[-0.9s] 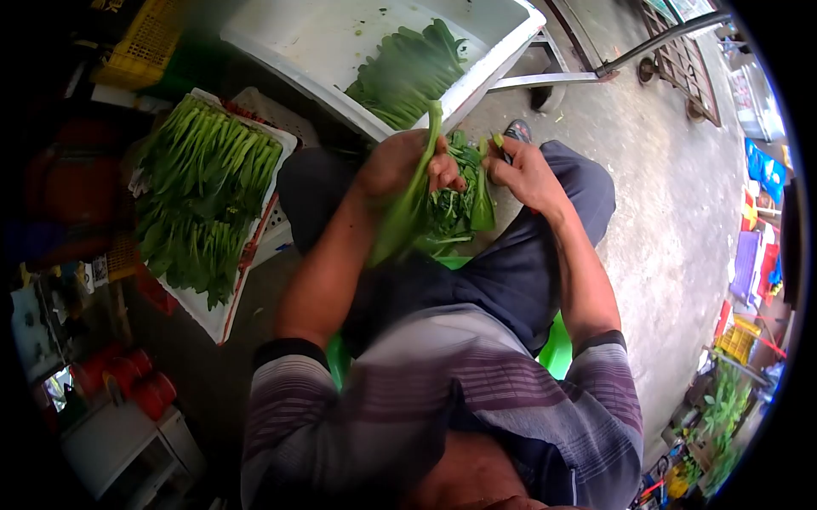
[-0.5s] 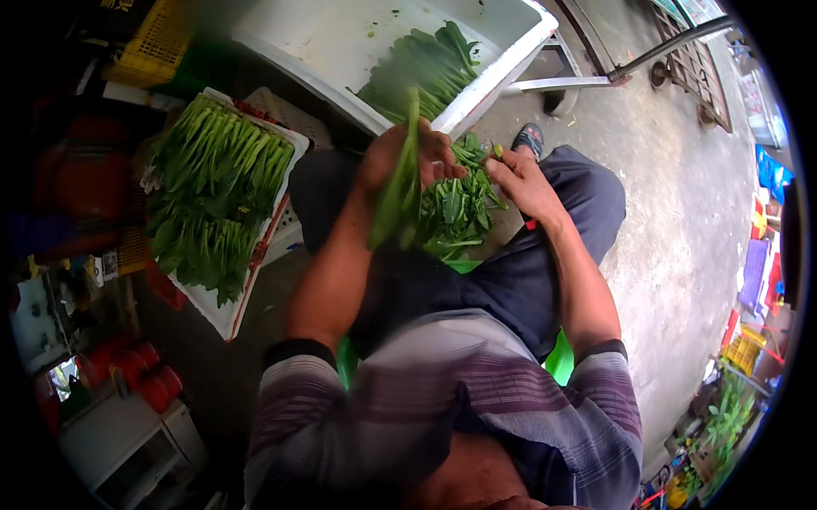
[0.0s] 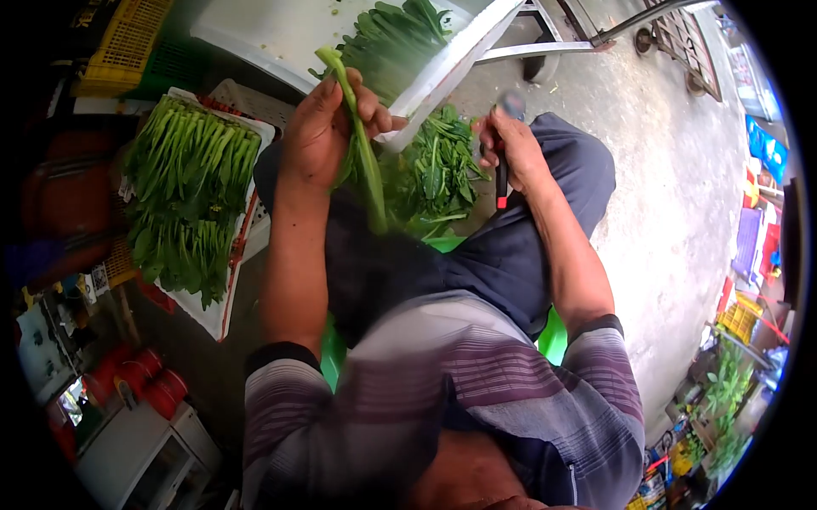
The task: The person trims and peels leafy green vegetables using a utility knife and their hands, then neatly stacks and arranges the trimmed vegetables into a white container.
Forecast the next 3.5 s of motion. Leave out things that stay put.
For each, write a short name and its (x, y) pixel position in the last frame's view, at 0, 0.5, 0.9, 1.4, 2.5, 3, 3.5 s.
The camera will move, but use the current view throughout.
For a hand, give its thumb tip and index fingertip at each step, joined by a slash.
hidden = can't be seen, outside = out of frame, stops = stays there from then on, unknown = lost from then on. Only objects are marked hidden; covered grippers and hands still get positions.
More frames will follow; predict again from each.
leafy green vegetable stalk: (361, 143) (345, 153) (325, 165) (125, 165) hidden hidden hidden
black and red utility knife: (502, 172) (510, 163) (506, 166) (507, 169) (507, 169) (507, 159) (506, 140)
left hand: (329, 80)/(361, 79) (329, 81)/(381, 66) (298, 101)/(349, 76) (123, 139)/(115, 135) (356, 114)/(343, 100) (399, 25)/(401, 14) (426, 42)/(432, 42)
right hand: (496, 106)/(476, 131) (506, 104)/(489, 109) (500, 105)/(485, 109) (498, 105)/(482, 113) (504, 105)/(491, 109) (502, 102)/(489, 108) (500, 101)/(485, 106)

